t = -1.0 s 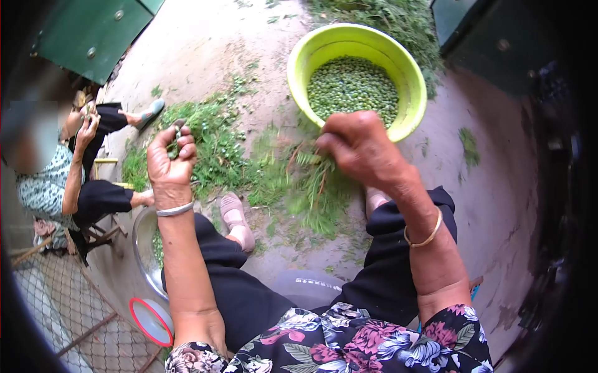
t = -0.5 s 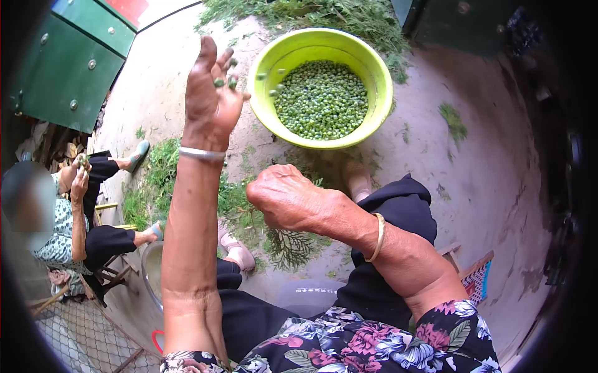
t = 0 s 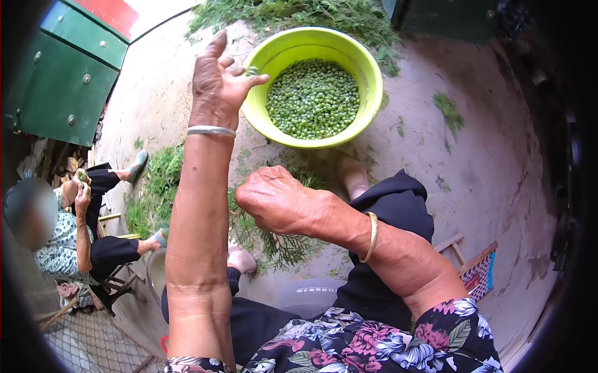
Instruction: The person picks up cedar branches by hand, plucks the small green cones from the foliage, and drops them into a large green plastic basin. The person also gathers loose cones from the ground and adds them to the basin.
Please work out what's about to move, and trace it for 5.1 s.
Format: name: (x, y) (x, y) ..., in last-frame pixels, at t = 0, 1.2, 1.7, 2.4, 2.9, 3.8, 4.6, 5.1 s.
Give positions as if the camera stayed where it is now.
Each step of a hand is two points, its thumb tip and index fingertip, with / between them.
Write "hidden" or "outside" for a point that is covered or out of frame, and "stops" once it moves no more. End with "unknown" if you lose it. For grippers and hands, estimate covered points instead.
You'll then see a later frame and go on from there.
small cedar sprig: (278, 235) (187, 126) hidden hidden hidden hidden hidden hidden
leafy cedar branch with long stem: hidden hidden hidden hidden hidden hidden (193, 192) (141, 202)
left hand: (221, 36)/(222, 49) (180, 144)/(188, 137) (247, 202)/(237, 196) (275, 224)/(260, 212) (274, 223)/(255, 208) (279, 190)/(269, 173) (203, 193)/(200, 191) (132, 201)/(133, 193)
right hand: (262, 209)/(261, 202) (261, 153)/(271, 144) (264, 166)/(264, 156) (258, 173)/(253, 164) (263, 169)/(257, 157) (258, 176)/(251, 167) (245, 189)/(237, 177) (225, 192)/(227, 182)

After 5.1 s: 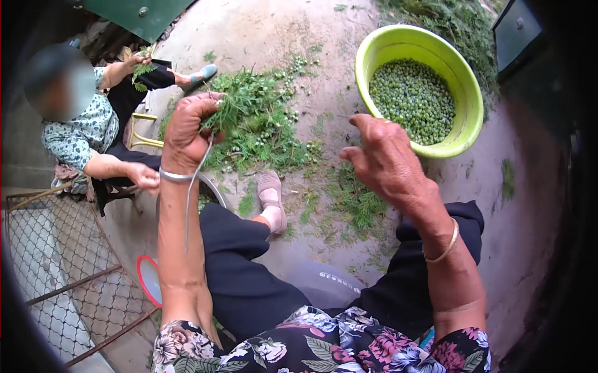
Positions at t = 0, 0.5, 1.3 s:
leafy cedar branch with long stem: (227, 110) (283, 127) (390, 96)
left hand: (216, 103)/(221, 96) (260, 106)/(265, 107) (351, 125)/(324, 87)
right hand: (353, 149)/(365, 141) (316, 142)/(327, 134) (408, 106)/(398, 94)

